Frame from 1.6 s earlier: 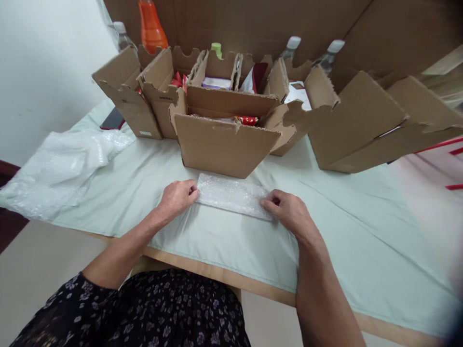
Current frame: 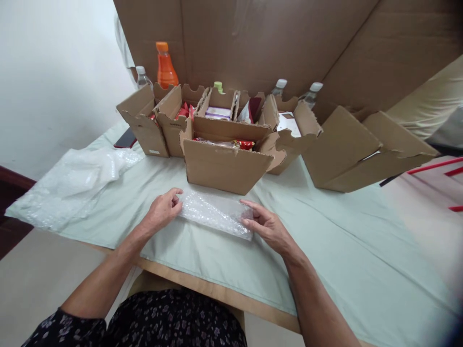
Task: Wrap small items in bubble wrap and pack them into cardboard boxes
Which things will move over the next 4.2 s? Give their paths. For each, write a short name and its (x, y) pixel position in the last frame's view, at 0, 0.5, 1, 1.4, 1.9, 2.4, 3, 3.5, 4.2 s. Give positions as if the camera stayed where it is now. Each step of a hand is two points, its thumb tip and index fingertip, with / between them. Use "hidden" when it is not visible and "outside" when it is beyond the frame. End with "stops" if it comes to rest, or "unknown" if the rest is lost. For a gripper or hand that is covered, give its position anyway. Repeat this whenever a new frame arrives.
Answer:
bubble wrap sheet: (215, 212) (208, 216) (196, 225) (195, 221) (198, 218) (196, 218) (198, 217) (199, 216) (198, 221)
left hand: (179, 204)/(183, 195) (176, 194)/(184, 186) (189, 269)/(202, 255) (191, 251)/(197, 250) (189, 239)/(193, 237) (188, 235)/(192, 231) (186, 242)/(190, 238) (188, 225)/(192, 222) (189, 237)/(192, 227)
right hand: (242, 219)/(237, 201) (228, 234)/(230, 214) (207, 252)/(219, 225) (217, 257)/(223, 223) (209, 237)/(206, 227) (204, 250)/(196, 243) (203, 239)/(198, 238) (209, 236)/(205, 229) (208, 234)/(204, 230)

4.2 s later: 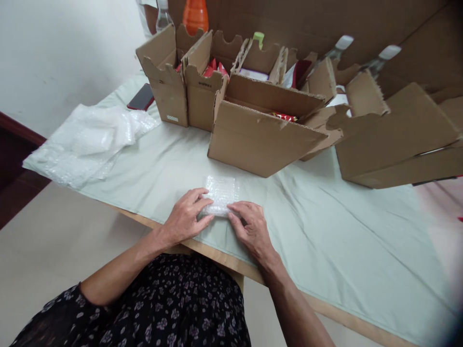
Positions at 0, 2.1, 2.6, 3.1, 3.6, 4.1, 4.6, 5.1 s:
bubble wrap sheet: (220, 198) (337, 167) hidden hidden hidden hidden (285, 169) (361, 229)
cardboard box with clear and red snack bag: (267, 128) (267, 128) (267, 128) (267, 128) (265, 136) (272, 99) (256, 150) (342, 208)
left hand: (210, 212)/(214, 203) (239, 134)/(252, 94) (228, 135)/(243, 133) (228, 128)/(238, 88) (237, 148)/(225, 131) (223, 140)/(206, 116) (209, 195)/(198, 166) (258, 242)/(261, 200)
right hand: (230, 212)/(225, 207) (316, 170)/(318, 160) unknown

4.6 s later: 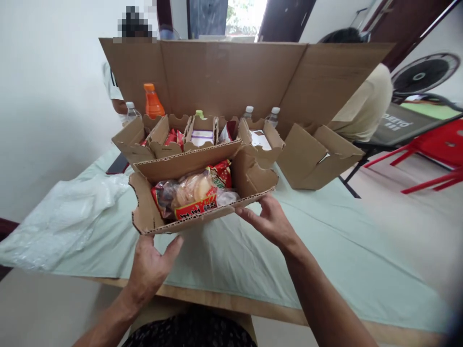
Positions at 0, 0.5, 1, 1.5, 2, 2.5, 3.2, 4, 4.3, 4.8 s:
bubble wrap sheet: (226, 199) (292, 227) hidden hidden hidden hidden hidden hidden hidden hidden
cardboard box with clear and red snack bag: (203, 191) (271, 216) (315, 217) (320, 204) (312, 193) (310, 187) (304, 174) (293, 160) stops
cardboard box with white carton: (259, 143) (259, 143) (259, 143) (259, 143) (259, 143) (259, 143) (259, 143) (259, 143) (259, 146) (273, 175)
left hand: (179, 234)/(167, 212) (233, 266)/(223, 226) (262, 203)/(264, 183) (279, 219)/(276, 201) (283, 222)/(279, 202) (288, 230)/(284, 205) (282, 235)/(286, 205) (280, 236)/(287, 225) (279, 236)/(285, 229) (252, 201)/(248, 185)
right hand: (236, 206)/(237, 196) (303, 234)/(301, 217) (304, 282)/(331, 263) (306, 243)/(322, 233) (299, 230)/(312, 220) (304, 223)/(311, 216) (301, 202)/(312, 198) (290, 180)/(290, 185) (264, 157)/(261, 146) (292, 199)/(287, 199)

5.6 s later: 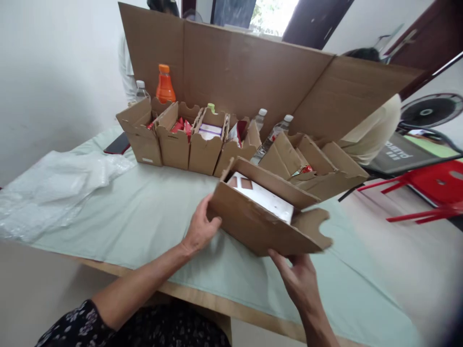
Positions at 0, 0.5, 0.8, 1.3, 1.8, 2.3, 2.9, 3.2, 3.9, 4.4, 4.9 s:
cardboard box with white carton: (262, 210) (219, 172) (221, 170) (223, 168) (219, 171) stops
bubble wrap sheet: hidden hidden hidden hidden hidden hidden (159, 196) (214, 221) (245, 225) (245, 223) (229, 221)
left hand: (218, 218)/(215, 195) (190, 196)/(182, 175) (194, 197)/(183, 173) (191, 198)/(187, 176) (96, 193)/(94, 179) (90, 171)/(84, 160) (137, 195)/(143, 191) (190, 210)/(195, 212) (224, 235)/(226, 216) (196, 234)/(195, 234) (209, 235)/(212, 216)
right hand: (269, 246)/(278, 250) (231, 204)/(236, 195) (233, 203)/(237, 203) (234, 202)/(239, 202) (235, 203)/(238, 203) (236, 203)/(238, 203) (246, 205)/(246, 210) (227, 222)/(219, 210) (264, 215)/(260, 210) (279, 203)/(281, 204) (253, 213)/(252, 204)

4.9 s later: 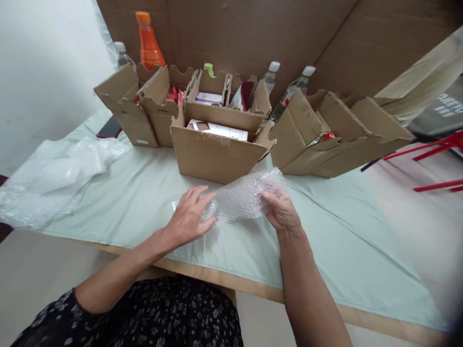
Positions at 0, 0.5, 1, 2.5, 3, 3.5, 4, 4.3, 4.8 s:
bubble wrap sheet: (233, 200) (232, 205) (226, 201) (221, 216) (223, 217) (222, 211) (229, 208) (207, 207) (204, 216)
left hand: (212, 216)/(214, 196) (230, 215)/(243, 194) (218, 194)/(220, 187) (228, 215)/(225, 214) (230, 216)/(227, 218) (227, 206)/(228, 206) (180, 191)/(178, 194) (166, 183)/(166, 182) (185, 198)/(186, 176)
right hand: (260, 191)/(260, 182) (254, 213)/(245, 188) (256, 193)/(257, 181) (257, 193)/(252, 187) (260, 191)/(254, 189) (254, 199)/(249, 202) (281, 186)/(278, 194) (253, 197)/(253, 197) (254, 209)/(262, 195)

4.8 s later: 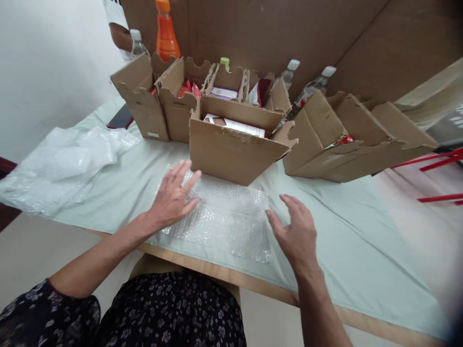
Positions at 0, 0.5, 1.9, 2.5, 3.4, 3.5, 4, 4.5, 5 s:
bubble wrap sheet: (216, 214) (209, 210) (204, 209) (210, 213) stops
left hand: (196, 195)/(199, 173) (192, 205)/(192, 186) (175, 186)/(170, 169) (180, 208)/(180, 190) (179, 210)/(179, 195) (178, 210)/(179, 195) (178, 210)/(179, 195) (179, 211)/(180, 196) (181, 213)/(180, 195)
right hand: (267, 209)/(275, 196) (224, 210)/(227, 192) (237, 204)/(240, 191) (239, 206)/(241, 194) (234, 237)/(231, 226) (234, 237)/(231, 226) (234, 240)/(230, 230) (233, 240)/(230, 230) (238, 231)/(236, 234)

